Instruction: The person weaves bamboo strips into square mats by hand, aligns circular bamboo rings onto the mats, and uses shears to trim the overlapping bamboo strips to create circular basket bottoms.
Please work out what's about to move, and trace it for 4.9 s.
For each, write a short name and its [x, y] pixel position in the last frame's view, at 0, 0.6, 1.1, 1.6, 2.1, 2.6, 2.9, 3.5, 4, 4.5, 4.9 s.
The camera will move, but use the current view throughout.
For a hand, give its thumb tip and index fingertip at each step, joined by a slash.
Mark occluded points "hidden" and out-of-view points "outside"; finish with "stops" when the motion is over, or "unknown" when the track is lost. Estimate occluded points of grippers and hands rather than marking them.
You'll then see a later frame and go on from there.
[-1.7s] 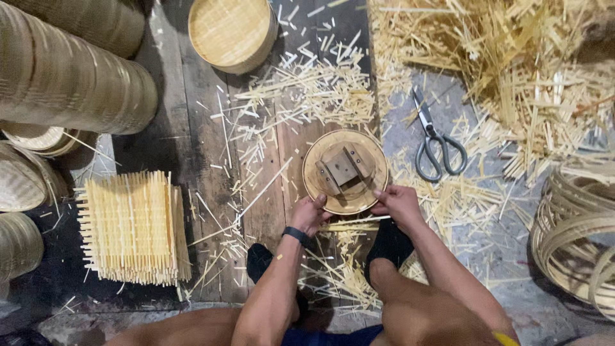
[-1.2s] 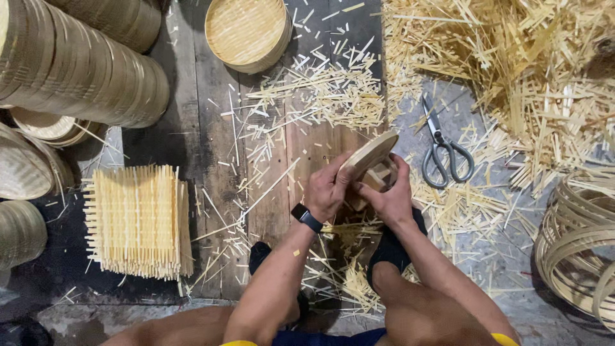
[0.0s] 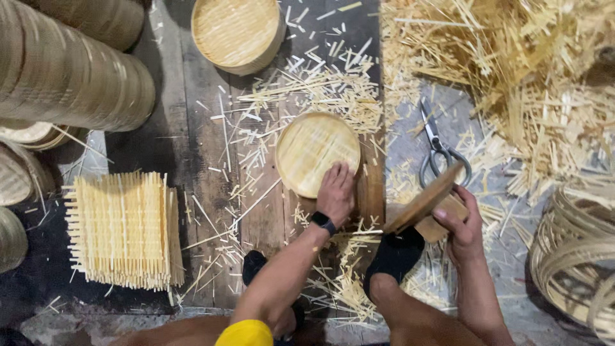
round woven bamboo tray: [317, 155] [230, 6] [237, 13] [233, 33] stops
round wooden mold with block handle: [427, 204] [471, 215] [469, 216] [544, 311] outside outside outside outside outside [350, 194] [350, 200]
square woven bamboo mat: [119, 228] [119, 228] [119, 228] [119, 228] [119, 228] [119, 228] [119, 228] [119, 228] [119, 228] [119, 228] [133, 244]
left hand: [347, 186]/[350, 169] [240, 56]/[252, 46] [245, 64]/[258, 50] [193, 227]/[193, 214] [283, 326]/[281, 315] [290, 324]/[287, 315] [274, 296]/[271, 287] [268, 286]/[265, 278] [272, 317]/[269, 308] [175, 260]/[137, 252] [147, 260]/[143, 248]
right hand: [442, 215]/[451, 187] [483, 226]/[492, 208] [480, 229]/[489, 211] [542, 313]/[592, 310] outside outside outside outside outside [366, 208]/[368, 190] [385, 217]/[372, 200]

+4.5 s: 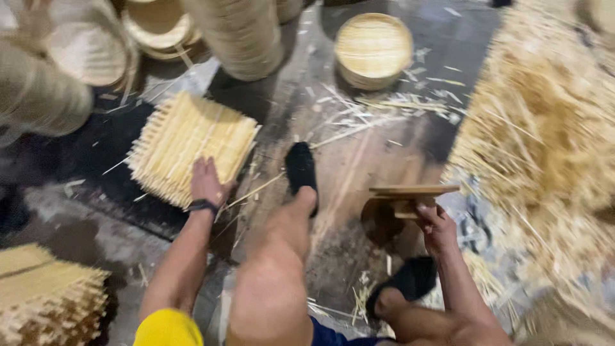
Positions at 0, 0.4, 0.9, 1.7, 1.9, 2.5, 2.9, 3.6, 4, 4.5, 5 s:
round wooden mold with block handle: [413, 195] [420, 197] [387, 192] hidden hidden hidden hidden hidden hidden hidden hidden
square woven bamboo mat: [192, 148] [201, 151] [364, 90] [384, 185] stops
thin bamboo ring: hidden hidden hidden hidden hidden outside [532, 210] [453, 199] [459, 171] [488, 251] [471, 166]
left hand: [233, 182]/[208, 157] [217, 168]/[215, 157] [312, 150]/[328, 131] [349, 178]/[344, 175] [356, 184]/[349, 182] [367, 148]/[354, 131] [467, 152]/[475, 165] [409, 156]/[414, 171] [398, 130]/[408, 141] [468, 142]/[447, 189] [400, 116]/[412, 134]
right hand: [426, 209]/[427, 199] [450, 216]/[436, 203] [423, 211]/[417, 214] [415, 208]/[419, 209] [425, 215]/[436, 216] outside [584, 278]/[564, 272] [545, 190]/[521, 205] [451, 227]/[461, 215] [472, 191]/[476, 191] [565, 174]/[527, 179]

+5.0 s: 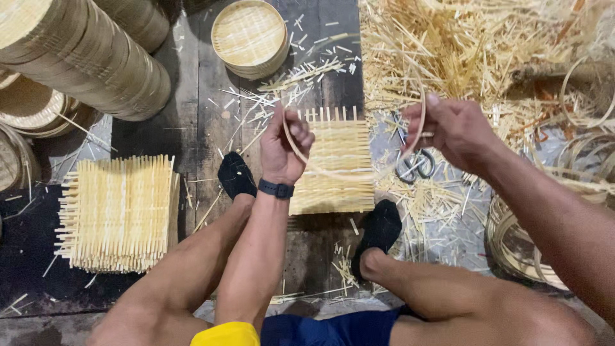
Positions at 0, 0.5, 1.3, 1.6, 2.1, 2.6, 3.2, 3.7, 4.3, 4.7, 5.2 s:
square woven bamboo mat: [323, 162] [323, 162] [323, 162] [323, 162] [323, 162] [323, 162] [333, 154] [329, 165] [323, 159] [313, 155] [318, 151]
thin bamboo ring: [354, 120] [348, 154] [321, 162] [322, 165] [319, 167] [319, 170] [334, 163] [329, 163] [324, 158] [313, 157] [320, 151]
left hand: [269, 102]/[289, 114] [296, 110]/[289, 134] [281, 164]/[275, 158] [284, 161]/[278, 161] [283, 164]/[278, 163] [281, 166]/[278, 165] [329, 127]/[328, 121] [325, 124]/[322, 129] [330, 133]/[323, 122] [309, 186]/[315, 181] [330, 160]/[325, 124]
right hand: [432, 91]/[409, 109] [396, 102]/[397, 125] [359, 159]/[363, 148] [359, 163]/[364, 160] [358, 164]/[362, 161] [357, 169]/[363, 166] [306, 203]/[309, 169] [331, 119]/[335, 121] [419, 111]/[423, 122] [414, 175]/[422, 172] [404, 173]/[404, 169]

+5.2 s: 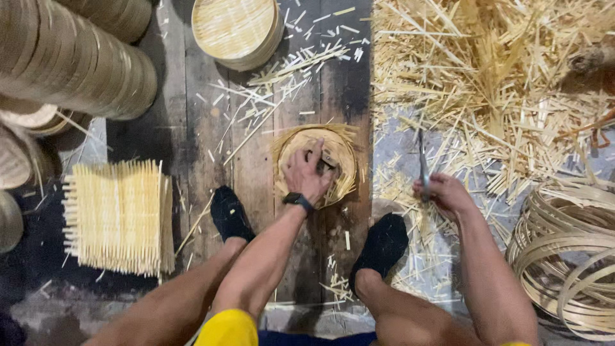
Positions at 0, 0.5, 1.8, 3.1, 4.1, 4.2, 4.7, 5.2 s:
round wooden mold with block handle: [315, 163] [314, 160] [332, 170] [332, 175] [335, 179] [335, 178] [334, 181] [325, 181]
square woven bamboo mat: [315, 164] [316, 161] [334, 169] [331, 177] [332, 179] [333, 178] [332, 181] [324, 180]
thin bamboo ring: [315, 166] [315, 163] [333, 171] [332, 176] [333, 179] [333, 179] [333, 181] [324, 182]
metal shears with dark loop handles: [424, 168] [388, 188] [391, 169] [384, 160] [386, 163] [387, 167] [379, 163] [384, 178]
left hand: [328, 173]/[320, 136] [330, 168]/[320, 136] [348, 186]/[320, 141] [324, 195]/[343, 147] [337, 205]/[334, 150] [333, 203]/[333, 151] [340, 195]/[326, 157] [350, 190]/[317, 157]
right hand: [417, 188]/[419, 181] [371, 186]/[371, 193] [389, 182]/[416, 179] [397, 173]/[417, 166] [402, 171]/[409, 171] [395, 180]/[406, 185] [389, 177]/[408, 175] [388, 195]/[398, 193]

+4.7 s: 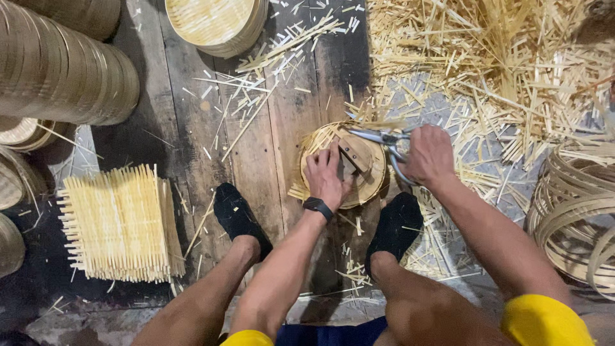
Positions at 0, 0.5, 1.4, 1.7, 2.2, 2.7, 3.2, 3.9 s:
round wooden mold with block handle: [345, 164] [335, 166] [339, 171] [336, 172] [337, 169] [337, 173] [339, 177] [339, 185]
square woven bamboo mat: [342, 165] [334, 166] [338, 171] [336, 172] [336, 169] [337, 173] [339, 177] [339, 184]
thin bamboo ring: [343, 165] [335, 166] [338, 171] [336, 172] [336, 169] [337, 173] [339, 177] [339, 184]
metal shears with dark loop handles: [390, 141] [397, 157] [395, 145] [389, 145] [394, 143] [381, 144] [385, 145] [455, 123]
left hand: [352, 179]/[334, 141] [363, 173]/[324, 142] [351, 197]/[345, 162] [344, 202]/[346, 157] [353, 192]/[336, 141] [328, 204]/[353, 164] [348, 212]/[360, 181] [330, 140]/[323, 139]
right hand: [402, 154]/[423, 150] [403, 174]/[413, 171] [402, 152]/[422, 145] [406, 149]/[419, 143] [401, 152]/[422, 147] [400, 154]/[419, 145] [395, 153]/[412, 142] [422, 155]/[439, 141]

